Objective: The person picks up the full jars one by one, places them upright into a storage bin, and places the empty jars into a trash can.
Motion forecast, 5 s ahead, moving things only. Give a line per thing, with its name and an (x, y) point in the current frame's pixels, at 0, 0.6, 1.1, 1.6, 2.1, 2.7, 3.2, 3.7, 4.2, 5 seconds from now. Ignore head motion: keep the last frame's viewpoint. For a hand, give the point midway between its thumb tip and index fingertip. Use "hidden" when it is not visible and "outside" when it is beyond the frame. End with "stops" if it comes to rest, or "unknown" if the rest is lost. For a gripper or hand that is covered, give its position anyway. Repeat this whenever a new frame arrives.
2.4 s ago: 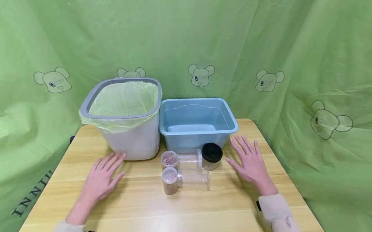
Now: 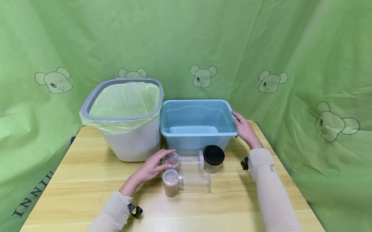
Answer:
clear jar of reddish-brown pieces: (171, 162) (171, 162) (172, 160) (173, 154) (176, 139) (184, 120) (188, 110) (189, 106) (187, 112) (186, 122)
left hand: (183, 157) (183, 156) (183, 152) (184, 145) (188, 128) (194, 108) (198, 98) (199, 93) (197, 101) (197, 110)

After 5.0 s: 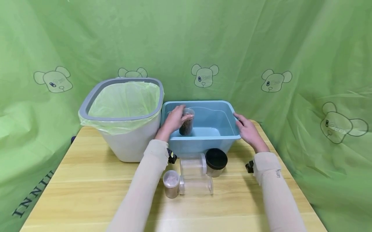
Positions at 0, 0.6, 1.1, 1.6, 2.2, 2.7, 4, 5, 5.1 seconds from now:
left hand: (198, 110) (198, 114) (197, 117) (197, 120) (195, 122) (195, 121) (214, 118) (194, 175) (193, 176)

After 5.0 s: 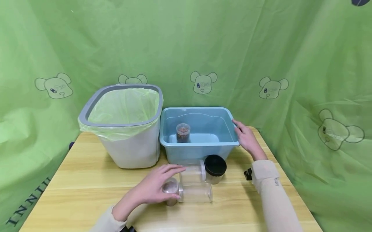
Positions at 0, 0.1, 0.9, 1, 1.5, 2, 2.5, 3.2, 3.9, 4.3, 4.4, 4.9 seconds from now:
clear jar of brown contents with whitish lid: (171, 191) (171, 191) (170, 191) (171, 191) (172, 177) (175, 160) (181, 143) (188, 124) (198, 124) (199, 127) (200, 128) (199, 131)
left hand: (193, 181) (191, 182) (185, 189) (186, 188) (187, 173) (187, 155) (194, 137) (200, 116) (212, 117) (213, 120) (213, 122) (212, 126)

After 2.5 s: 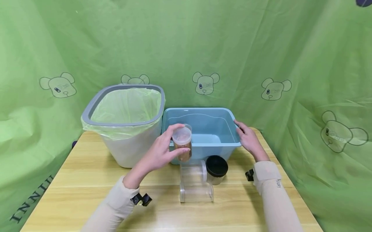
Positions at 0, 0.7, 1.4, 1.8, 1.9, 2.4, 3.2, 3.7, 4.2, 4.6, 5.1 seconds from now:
clear jar of brown contents with whitish lid: (183, 143) (189, 125) (200, 124) (201, 127) (201, 128) (200, 132) (199, 135) (198, 136) stops
left hand: (195, 137) (201, 116) (213, 117) (214, 120) (215, 122) (214, 127) (211, 131) (210, 133) (210, 134) stops

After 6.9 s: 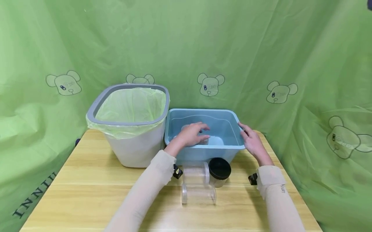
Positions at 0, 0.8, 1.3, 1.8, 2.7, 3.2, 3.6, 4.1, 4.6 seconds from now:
left hand: (219, 134) (199, 152) (199, 153) (183, 144) (117, 114) (115, 117) stops
right hand: (248, 125) (248, 125) (248, 125) (257, 123) (242, 148) (233, 162) (229, 165) stops

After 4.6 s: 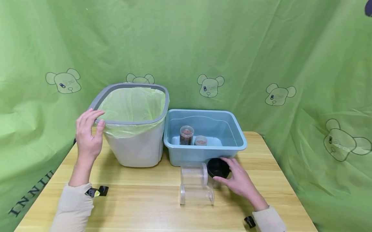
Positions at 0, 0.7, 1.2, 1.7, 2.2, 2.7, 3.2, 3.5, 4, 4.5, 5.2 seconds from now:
empty clear jar with black lid: (217, 173) (219, 172) (220, 170) (221, 168) (217, 159) (208, 148) (199, 132) (190, 121) (176, 104) (160, 95) (144, 106)
right hand: (226, 166) (229, 167) (231, 165) (232, 163) (230, 154) (222, 145) (214, 128) (206, 116) (191, 98) (176, 90) (157, 101)

